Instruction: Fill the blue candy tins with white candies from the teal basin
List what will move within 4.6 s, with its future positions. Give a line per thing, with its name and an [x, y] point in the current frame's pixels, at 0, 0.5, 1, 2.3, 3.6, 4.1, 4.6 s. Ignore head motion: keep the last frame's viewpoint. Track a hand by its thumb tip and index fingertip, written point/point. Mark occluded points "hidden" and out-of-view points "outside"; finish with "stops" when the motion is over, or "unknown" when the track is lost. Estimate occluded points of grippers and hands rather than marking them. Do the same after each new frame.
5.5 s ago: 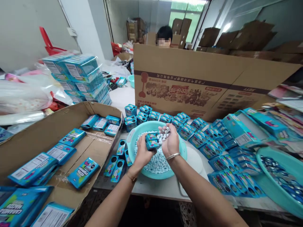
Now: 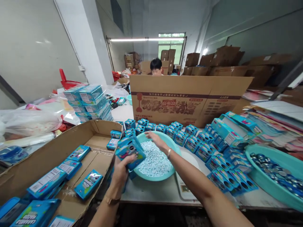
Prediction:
bunch of blue candy tins: [130, 152] [143, 144] [153, 154] hidden [152, 146] stops
left hand: [136, 154]/[131, 144] [139, 152]/[140, 139] [149, 161]/[151, 151] unknown
right hand: [145, 136]/[143, 135] [146, 166]/[146, 163] unknown

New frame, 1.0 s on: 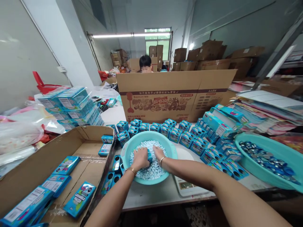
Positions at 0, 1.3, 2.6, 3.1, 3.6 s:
bunch of blue candy tins: [149, 156] hidden [147, 148] stops

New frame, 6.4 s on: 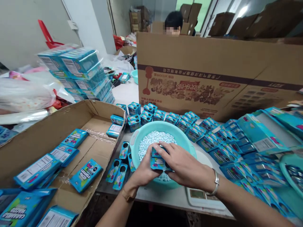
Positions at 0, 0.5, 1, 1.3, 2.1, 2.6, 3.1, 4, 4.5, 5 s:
bunch of blue candy tins: [160, 160] [149, 113] [148, 105] stops
bunch of blue candy tins: [115, 127] [115, 127] [115, 127] [115, 127] [83, 141] [88, 191] [166, 176] [159, 153] [159, 144] [154, 161]
left hand: [163, 171]/[157, 142] [134, 177]/[128, 153] [40, 202]/[46, 169] [98, 138]/[101, 124] [64, 155]/[74, 135] [83, 217]/[88, 179] [165, 176]/[156, 154] [154, 161]/[159, 149] [160, 153]/[156, 137] [144, 163]/[157, 159]
right hand: [169, 170]/[151, 147] [153, 118]/[148, 100] [149, 112]/[146, 96] [144, 106]/[147, 92] [113, 126]/[110, 122] [143, 159]/[142, 146] [174, 187]/[171, 163] unknown

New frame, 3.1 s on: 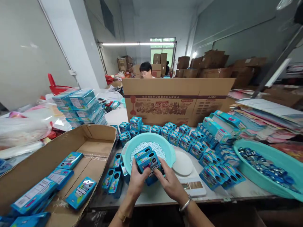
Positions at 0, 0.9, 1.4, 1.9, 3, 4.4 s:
bunch of blue candy tins: [148, 164] [148, 158] [146, 150] [144, 165] [146, 145] [149, 149]
left hand: [146, 162]/[142, 154] [144, 167]/[148, 156] [148, 157]/[144, 145] [135, 168]/[147, 163] [150, 151]/[144, 140] [152, 156]/[148, 146]

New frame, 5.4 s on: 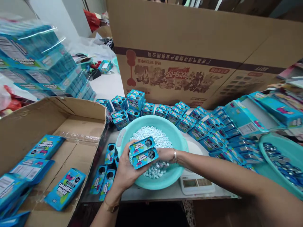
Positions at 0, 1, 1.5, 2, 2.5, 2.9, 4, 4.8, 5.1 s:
bunch of blue candy tins: [143, 153] [155, 145] [144, 149] [144, 152] [145, 153] [151, 147] [146, 149] [170, 123] [181, 105]
handful of white candies: hidden hidden hidden hidden [174, 140] [164, 138] hidden hidden hidden
left hand: [149, 161]/[138, 142] [158, 156]/[152, 140] [149, 160]/[138, 140] [151, 163]/[139, 141] [150, 162]/[140, 141] [155, 157]/[147, 139] [152, 162]/[142, 138] [152, 156]/[134, 130] unknown
right hand: [148, 164]/[146, 159] [162, 128]/[154, 133] [148, 157]/[148, 147] unknown

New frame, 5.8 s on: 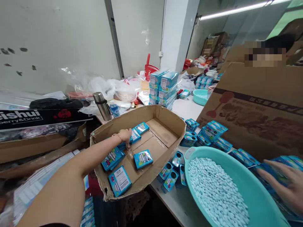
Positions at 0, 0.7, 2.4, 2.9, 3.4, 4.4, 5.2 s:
bunch of blue candy tins: [143, 159] [112, 151] [200, 159] [189, 159] [212, 170] [214, 170] [215, 176]
left hand: [134, 148]/[132, 133] [110, 172]/[109, 137] [204, 171]/[218, 150] [204, 187]/[212, 180] [217, 184]/[214, 166] [225, 189]/[224, 168] [221, 193]/[225, 166]
right hand: [253, 174]/[247, 161] [142, 170]/[136, 152] [230, 164]/[220, 162] unknown

